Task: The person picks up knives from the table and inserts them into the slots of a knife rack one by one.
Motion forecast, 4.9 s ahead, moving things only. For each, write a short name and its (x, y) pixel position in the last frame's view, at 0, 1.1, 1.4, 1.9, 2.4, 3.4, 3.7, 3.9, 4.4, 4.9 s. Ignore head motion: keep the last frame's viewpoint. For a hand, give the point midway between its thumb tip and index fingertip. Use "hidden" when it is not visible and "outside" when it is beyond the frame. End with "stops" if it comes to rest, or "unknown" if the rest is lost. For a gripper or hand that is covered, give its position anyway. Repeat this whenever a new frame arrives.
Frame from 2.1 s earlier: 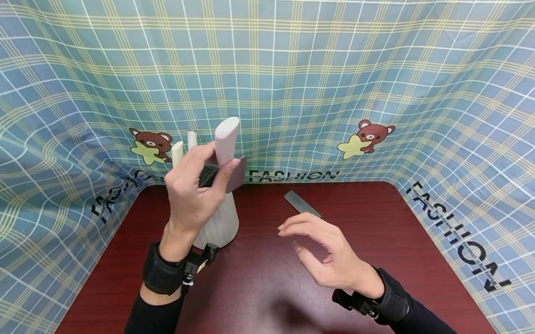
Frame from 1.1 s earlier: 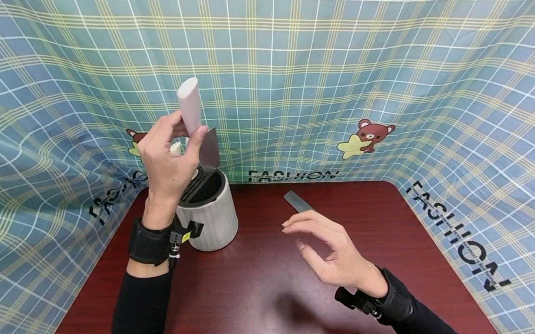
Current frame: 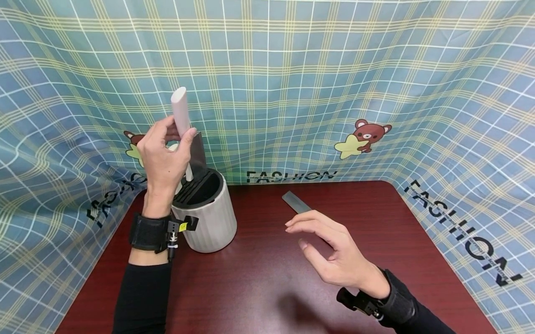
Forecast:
cleaver with lilac handle: (184, 125) (182, 128) (184, 128) (191, 135) (193, 141) (197, 151) (198, 152) (198, 153) (198, 156) (199, 157)
left hand: (185, 121) (185, 125) (187, 126) (194, 134) (197, 140) (201, 152) (202, 153) (202, 155) (202, 158) (203, 160)

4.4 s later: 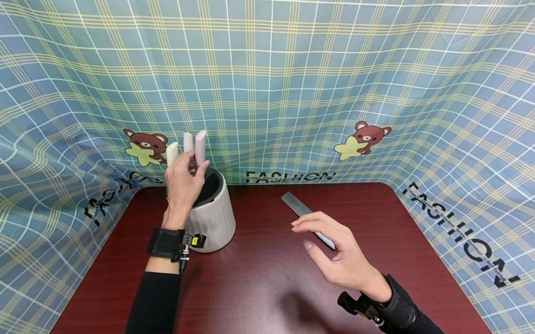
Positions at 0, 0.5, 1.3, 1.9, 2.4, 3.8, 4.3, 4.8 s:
left hand: (203, 157) (203, 159) (204, 163) (203, 161) (204, 165) (259, 216) (260, 220) (261, 222)
right hand: (301, 237) (302, 238) (303, 238) (303, 239) (299, 237) (317, 196) (320, 204) (320, 213)

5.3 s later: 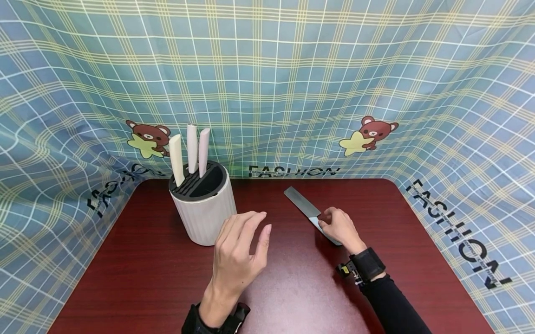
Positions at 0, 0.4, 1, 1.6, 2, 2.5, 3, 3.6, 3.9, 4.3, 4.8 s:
knife with light blue handle: (313, 215) (313, 215) (314, 216) (318, 217) (322, 215) (326, 208) (326, 198) (321, 186) (327, 181) (337, 178) (340, 182)
right hand: (323, 218) (323, 222) (323, 230) (324, 230) (325, 226) (326, 216) (326, 203) (322, 184) (326, 178) (330, 175) (330, 173)

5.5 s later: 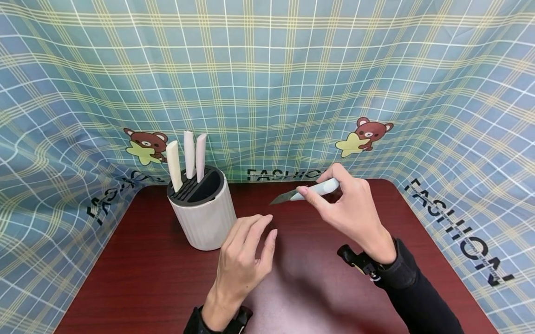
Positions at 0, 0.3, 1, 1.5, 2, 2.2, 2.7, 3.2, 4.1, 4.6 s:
knife with light blue handle: (298, 196) (290, 206) (281, 226) (279, 233) (279, 241) (279, 241) (280, 239) (279, 234) (243, 206) (230, 179)
left hand: (273, 224) (276, 226) (280, 230) (279, 231) (278, 238) (280, 238) (281, 236) (280, 233) (257, 197) (242, 170)
right hand: (314, 192) (303, 205) (287, 232) (279, 241) (275, 247) (276, 246) (278, 244) (278, 238) (286, 241) (287, 241)

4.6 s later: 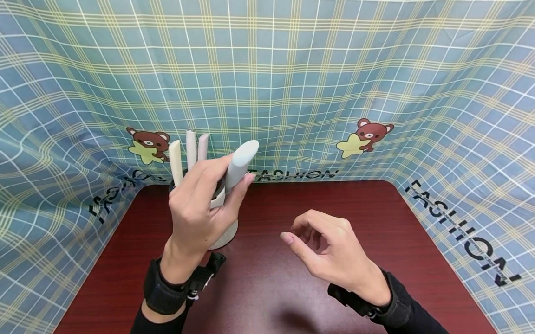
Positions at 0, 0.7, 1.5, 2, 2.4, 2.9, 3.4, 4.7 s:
knife with light blue handle: (233, 176) (210, 147) (194, 142) (190, 143) (185, 148) (181, 154) (182, 162) (188, 172)
left hand: (245, 168) (217, 139) (199, 131) (197, 133) (191, 139) (185, 149) (184, 158) (191, 170)

